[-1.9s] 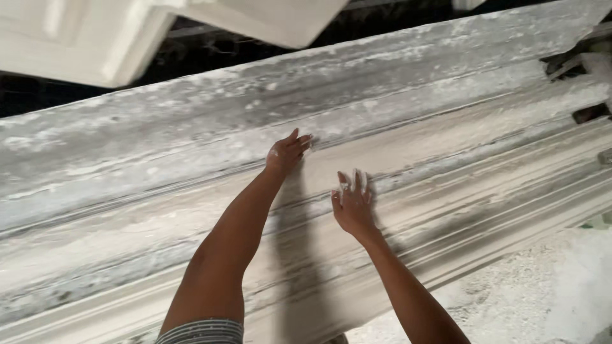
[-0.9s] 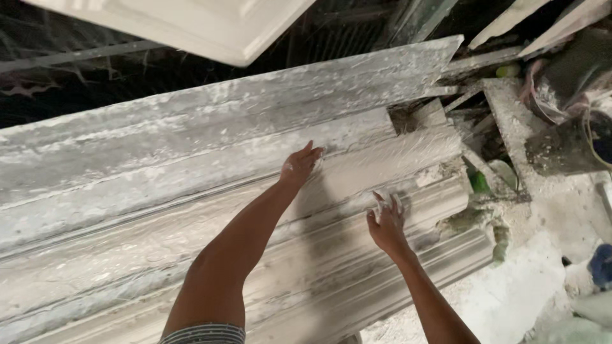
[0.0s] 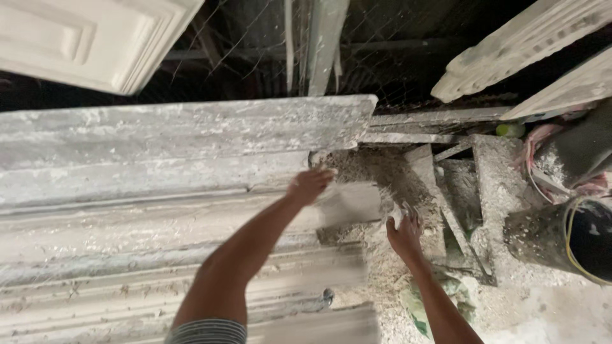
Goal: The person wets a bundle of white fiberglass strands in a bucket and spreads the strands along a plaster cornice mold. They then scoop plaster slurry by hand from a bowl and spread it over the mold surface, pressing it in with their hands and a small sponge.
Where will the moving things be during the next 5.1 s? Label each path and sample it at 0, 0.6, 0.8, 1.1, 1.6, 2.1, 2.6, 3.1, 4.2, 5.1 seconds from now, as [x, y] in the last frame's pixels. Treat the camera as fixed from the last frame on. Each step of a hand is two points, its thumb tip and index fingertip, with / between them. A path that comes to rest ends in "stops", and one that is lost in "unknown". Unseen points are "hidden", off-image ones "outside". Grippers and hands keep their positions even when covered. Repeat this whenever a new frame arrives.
left hand: [307, 191]/[325, 187] [365, 194]/[385, 187] [381, 195]/[393, 192] [343, 203]/[351, 202] [306, 193]/[325, 183] [380, 207]/[388, 189] [380, 220]/[376, 195] [361, 208]/[361, 210] [347, 223]/[341, 211] [317, 253]/[309, 253]
right hand: [388, 216]/[400, 201] [392, 197]/[400, 179] [400, 190]/[398, 182] [381, 193]/[380, 190] [398, 193]/[400, 189] [405, 183]/[403, 180] [379, 188]/[380, 178] [396, 209]/[395, 201] [363, 199]/[372, 185] [290, 225]/[274, 207]

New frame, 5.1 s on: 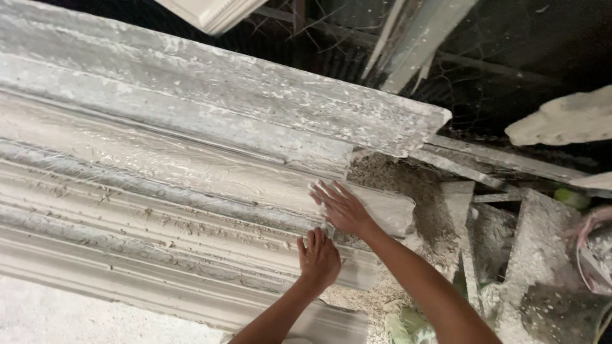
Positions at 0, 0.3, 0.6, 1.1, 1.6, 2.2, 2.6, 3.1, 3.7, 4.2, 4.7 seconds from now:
left hand: [335, 248]/[327, 245] [328, 246]/[322, 241] [320, 241]/[311, 231] [285, 219]/[271, 204] [235, 204]/[223, 195] [126, 173]/[122, 170] [36, 135]/[45, 137] [89, 162]/[86, 158] outside outside outside
right hand: [319, 211]/[309, 188] [323, 205]/[312, 189] [325, 224]/[315, 197] [271, 203]/[255, 177] [221, 193]/[202, 167] [107, 163]/[89, 134] [59, 138]/[52, 108] [107, 158]/[96, 130] outside outside outside

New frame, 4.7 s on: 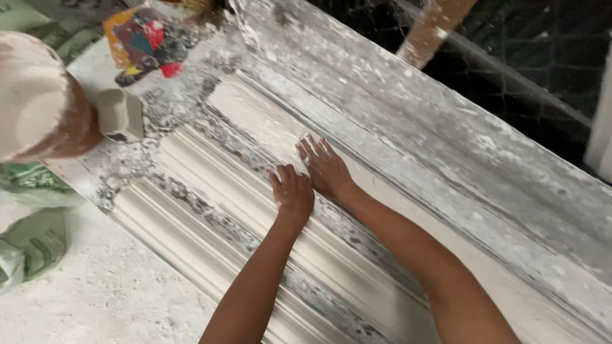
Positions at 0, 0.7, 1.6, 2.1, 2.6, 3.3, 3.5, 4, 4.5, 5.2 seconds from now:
left hand: [306, 189]/[297, 179] [241, 146]/[235, 135] [239, 95]/[231, 96] [335, 205]/[322, 200] outside/[478, 340] outside outside outside outside outside
right hand: [304, 174]/[299, 144] [241, 121]/[234, 94] [264, 125]/[281, 106] [381, 204]/[397, 186] [533, 309]/[549, 287] outside outside outside outside outside

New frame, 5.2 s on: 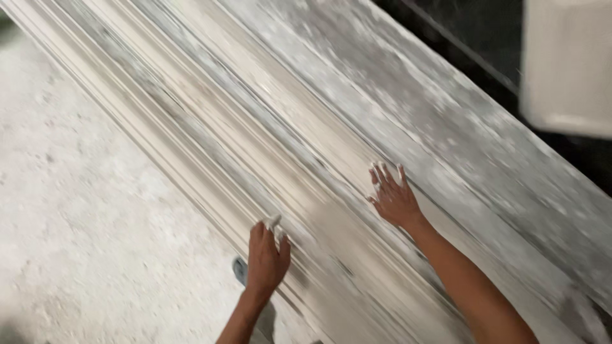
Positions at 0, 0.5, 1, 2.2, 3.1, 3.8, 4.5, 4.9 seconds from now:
left hand: [284, 235]/[275, 216] [133, 140]/[123, 121] [61, 42]/[49, 24] outside outside outside [198, 2]/outside [200, 15]/outside
right hand: [367, 193]/[371, 164] [262, 94]/[264, 67] [180, 17]/outside outside outside outside outside outside

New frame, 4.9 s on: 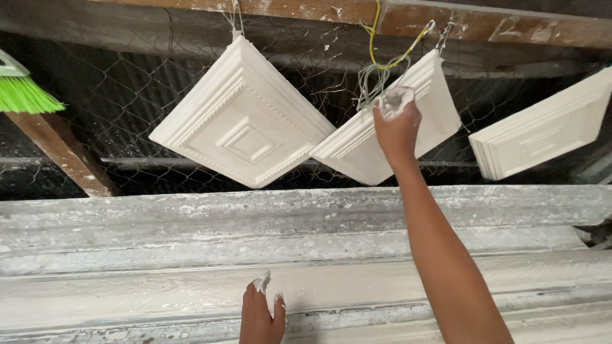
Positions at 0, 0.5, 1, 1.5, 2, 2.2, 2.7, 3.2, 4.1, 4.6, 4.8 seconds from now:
short thin wire loop: [384, 99] [382, 128] [195, 330] [56, 337] outside outside outside outside [9, 309] hidden hidden
left hand: [279, 298]/[267, 274] [273, 309]/[259, 285] [188, 341]/[177, 337] [36, 336]/[38, 340] outside outside outside outside outside [11, 322]/[12, 325] [10, 323]/[9, 325]
right hand: [376, 104]/[393, 95] [378, 130]/[387, 122] [203, 333]/[198, 322] [74, 331]/[74, 322] outside/[7, 294] outside/[10, 298] outside/[3, 300] [23, 286]/[29, 282] [35, 306]/[62, 294] [66, 309]/[79, 307] [100, 310]/[107, 305]

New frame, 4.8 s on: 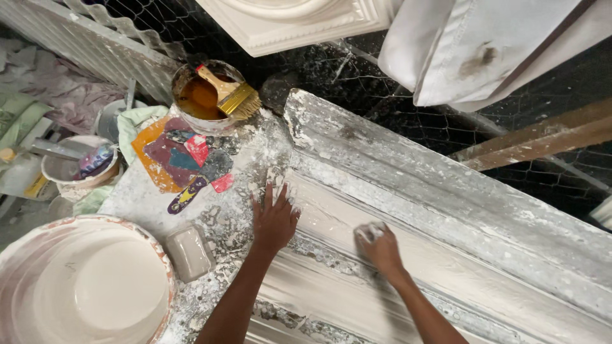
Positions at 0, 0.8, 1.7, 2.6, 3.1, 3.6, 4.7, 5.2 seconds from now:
left hand: [297, 212]/[287, 209] [299, 211]/[290, 207] [295, 211]/[289, 203] [296, 214]/[287, 203] [273, 219]/[266, 215] [280, 225]/[272, 220] [293, 211]/[285, 208] [328, 222]/[314, 207]
right hand: [359, 235]/[362, 231] [307, 190]/[310, 184] [294, 187]/[292, 180] [346, 238]/[348, 230] [290, 215]/[294, 191] [302, 224]/[309, 201] [367, 238]/[380, 220] [409, 236]/[409, 231]

